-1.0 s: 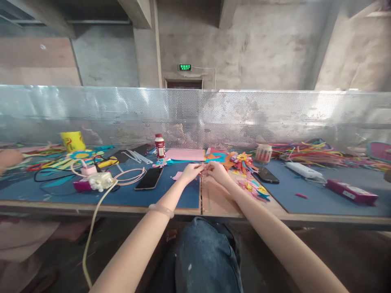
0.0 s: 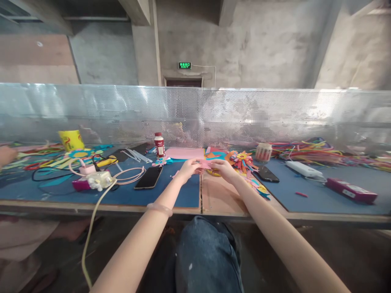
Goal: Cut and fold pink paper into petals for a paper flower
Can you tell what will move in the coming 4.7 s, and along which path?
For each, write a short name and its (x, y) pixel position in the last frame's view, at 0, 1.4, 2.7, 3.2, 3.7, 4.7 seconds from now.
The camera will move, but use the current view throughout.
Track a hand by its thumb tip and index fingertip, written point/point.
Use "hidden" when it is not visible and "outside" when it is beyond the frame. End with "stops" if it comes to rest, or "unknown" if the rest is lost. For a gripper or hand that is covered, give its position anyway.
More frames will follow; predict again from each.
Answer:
right hand: (210, 165)/(209, 165) (206, 168)/(206, 168) (205, 171)/(204, 171) (204, 171)/(205, 172) (205, 168)/(205, 170) (209, 163)/(207, 164)

